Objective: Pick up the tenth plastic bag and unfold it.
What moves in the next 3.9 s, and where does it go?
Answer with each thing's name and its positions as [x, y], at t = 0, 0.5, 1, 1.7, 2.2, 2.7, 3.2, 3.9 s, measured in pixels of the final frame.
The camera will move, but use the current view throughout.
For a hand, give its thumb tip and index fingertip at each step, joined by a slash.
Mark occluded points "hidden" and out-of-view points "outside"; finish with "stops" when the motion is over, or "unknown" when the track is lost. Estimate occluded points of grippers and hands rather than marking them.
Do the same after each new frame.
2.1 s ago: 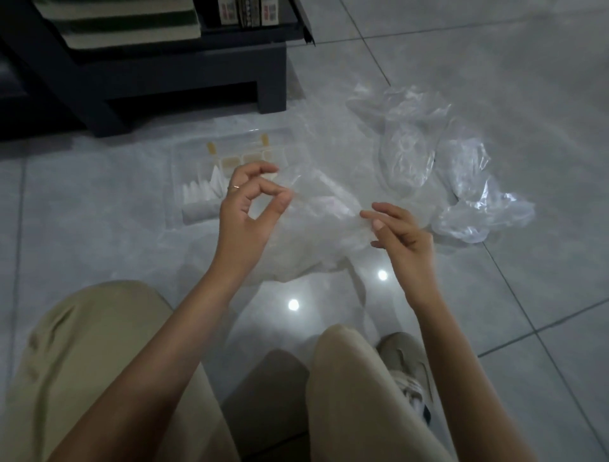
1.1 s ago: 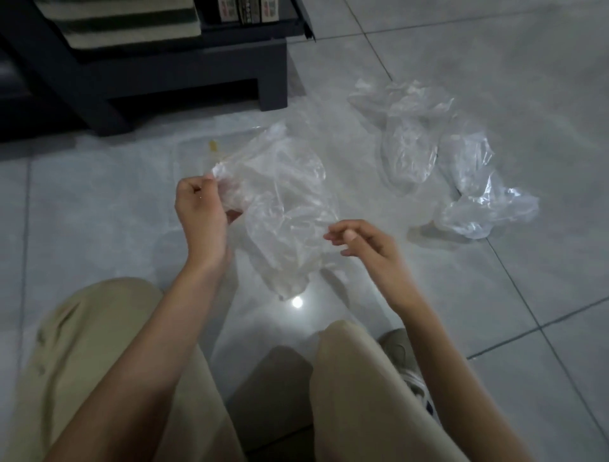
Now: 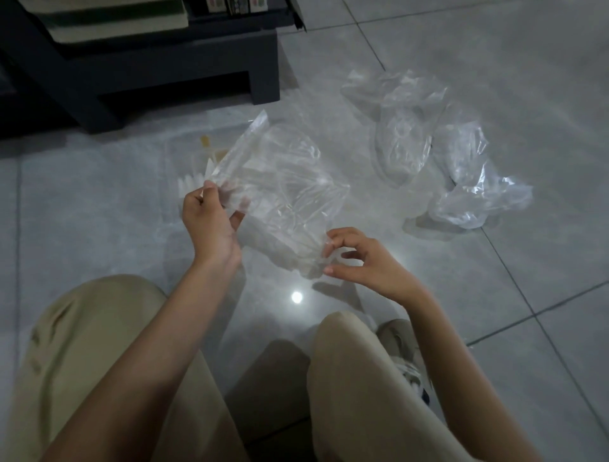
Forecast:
clear plastic bag: [284, 195] [294, 193] [303, 191] [298, 196] [319, 188] [335, 187] [318, 241] [316, 248]
left hand: [207, 182]/[218, 187] [213, 186]/[221, 191] [214, 184]/[221, 191] [206, 180]/[213, 189] [214, 174]/[220, 183] [242, 177]/[241, 186] [243, 254]/[249, 259] [232, 254]/[235, 259]
right hand: [323, 270]/[322, 258] [378, 229]/[375, 234] [372, 234]/[385, 225] [377, 258]/[382, 243] [394, 230]/[414, 221] [421, 223]/[430, 204] [391, 275]/[392, 250] [397, 261]/[395, 261]

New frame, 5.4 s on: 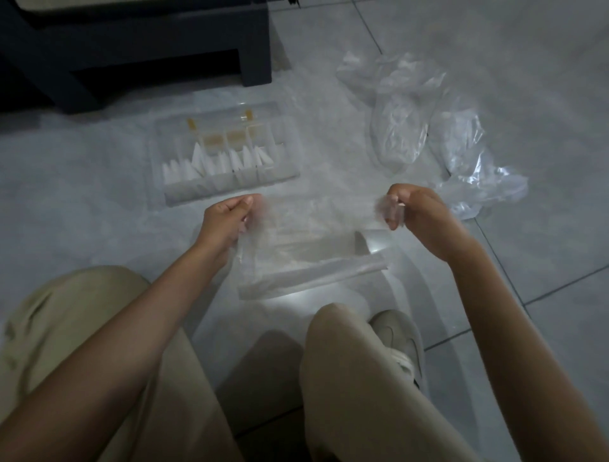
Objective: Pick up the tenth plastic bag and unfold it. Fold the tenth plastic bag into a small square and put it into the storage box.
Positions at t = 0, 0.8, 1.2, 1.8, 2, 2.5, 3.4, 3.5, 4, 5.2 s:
clear plastic bag: [312, 243] [310, 242] [311, 237] [305, 231] [296, 235] [285, 242] [295, 236] [298, 235] [294, 233] [297, 238]
left hand: [249, 199]/[257, 194] [242, 201]/[248, 196] [239, 201]/[243, 196] [231, 199]/[239, 198] [244, 204]/[228, 187] [272, 232]/[247, 199] [304, 282]/[292, 235] [289, 306]/[290, 264] [270, 281]/[274, 274] [268, 259]/[279, 236]
right hand: [389, 196]/[390, 216] [375, 199]/[388, 200] [381, 185]/[380, 175] [384, 165]/[383, 164] [334, 183]/[338, 164] [296, 225]/[297, 194] [371, 228]/[380, 198] [360, 238]/[367, 203] [309, 287]/[311, 243] [320, 242]/[315, 244]

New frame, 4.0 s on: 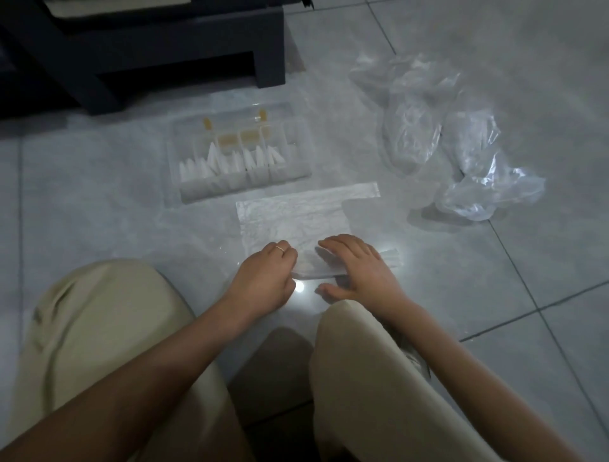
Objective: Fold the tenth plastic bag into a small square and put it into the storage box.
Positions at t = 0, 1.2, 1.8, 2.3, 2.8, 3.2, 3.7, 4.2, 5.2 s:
left hand: [280, 278]/[284, 271] [279, 257]/[290, 234] [257, 235]/[254, 222] [252, 239]/[252, 221] [255, 237]/[235, 205] [280, 244]/[281, 206] [285, 242]/[282, 205] [284, 247]/[275, 203] [275, 260]/[264, 205]
right hand: [319, 284]/[321, 242] [330, 241]/[325, 243] [347, 216]/[344, 218] [343, 213]/[342, 212] [338, 216]/[341, 214] [344, 212]/[344, 210] [347, 235]/[355, 227] [348, 247]/[354, 232] [336, 238]/[371, 201]

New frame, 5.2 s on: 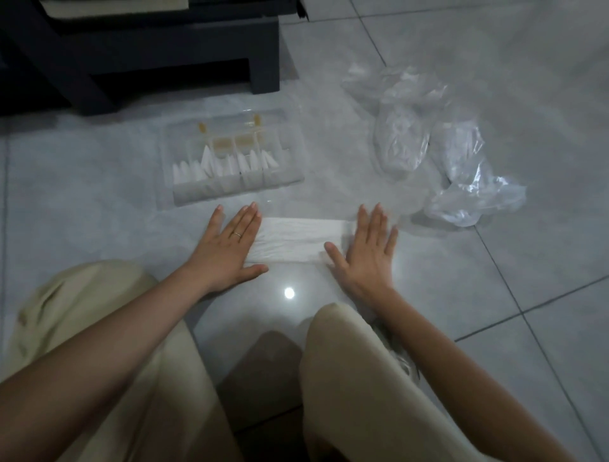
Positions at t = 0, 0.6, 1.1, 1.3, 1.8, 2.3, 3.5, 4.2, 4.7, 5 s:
left hand: [268, 263]/[258, 209] [261, 253]/[261, 250] [258, 249]/[263, 247] [261, 245]/[264, 243] [255, 240]/[263, 234] [247, 230]/[248, 229] [242, 235]/[244, 232] [287, 264]/[288, 224] [278, 274]/[261, 224] [272, 275]/[262, 226]
right hand: [329, 242]/[362, 206] [296, 270]/[296, 247] [295, 268]/[299, 248] [295, 268]/[296, 244] [321, 243]/[314, 245] [332, 236]/[331, 239] [340, 235]/[341, 245] [338, 233]/[343, 241] [340, 229]/[346, 230] [253, 269]/[261, 233]

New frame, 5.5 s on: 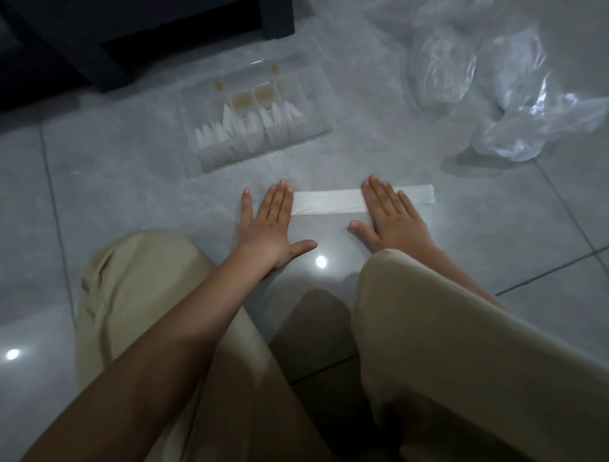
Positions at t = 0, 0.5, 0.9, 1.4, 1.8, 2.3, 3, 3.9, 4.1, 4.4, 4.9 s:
clear plastic bag: [335, 201] [333, 201] [331, 203] [321, 210] [323, 211] [321, 211] [315, 205] stops
left hand: [315, 235]/[287, 183] [308, 230]/[269, 180] [330, 241]/[301, 192] [333, 250]/[313, 198] [330, 251]/[312, 198] [330, 250]/[313, 197] [351, 223]/[324, 222] [331, 211]/[320, 210] [324, 208]/[320, 211] [323, 207]/[320, 211] [322, 204]/[318, 207]
right hand: [351, 222]/[366, 180] [376, 194]/[386, 173] [360, 207]/[365, 190] [346, 229]/[342, 184] [376, 218]/[341, 224] [363, 228]/[359, 234] [352, 224]/[357, 230] [339, 209]/[365, 234] [357, 211]/[367, 234] [370, 213]/[356, 209] [367, 271]/[365, 254]

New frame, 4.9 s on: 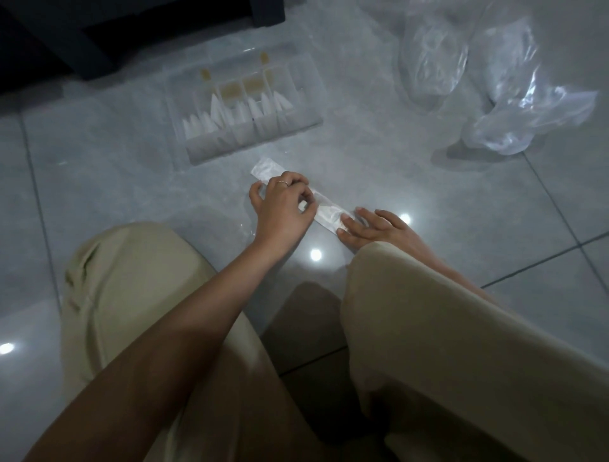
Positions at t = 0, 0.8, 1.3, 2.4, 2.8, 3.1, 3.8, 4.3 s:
clear plastic bag: [305, 197] [302, 196] [303, 195] [325, 193] stops
left hand: [312, 197]/[308, 200] [324, 248]/[327, 197] [326, 244]/[329, 194] [323, 199]/[329, 217] [318, 203]/[310, 214] [324, 197]/[312, 206] [329, 199]/[322, 201] [332, 219]/[318, 204]
right hand: [357, 264]/[355, 247] [359, 235]/[351, 230] [362, 201]/[365, 212] [324, 190]/[331, 192] [331, 176]/[335, 182] [336, 175]/[340, 180] [340, 171]/[343, 172] [341, 170]/[346, 170]

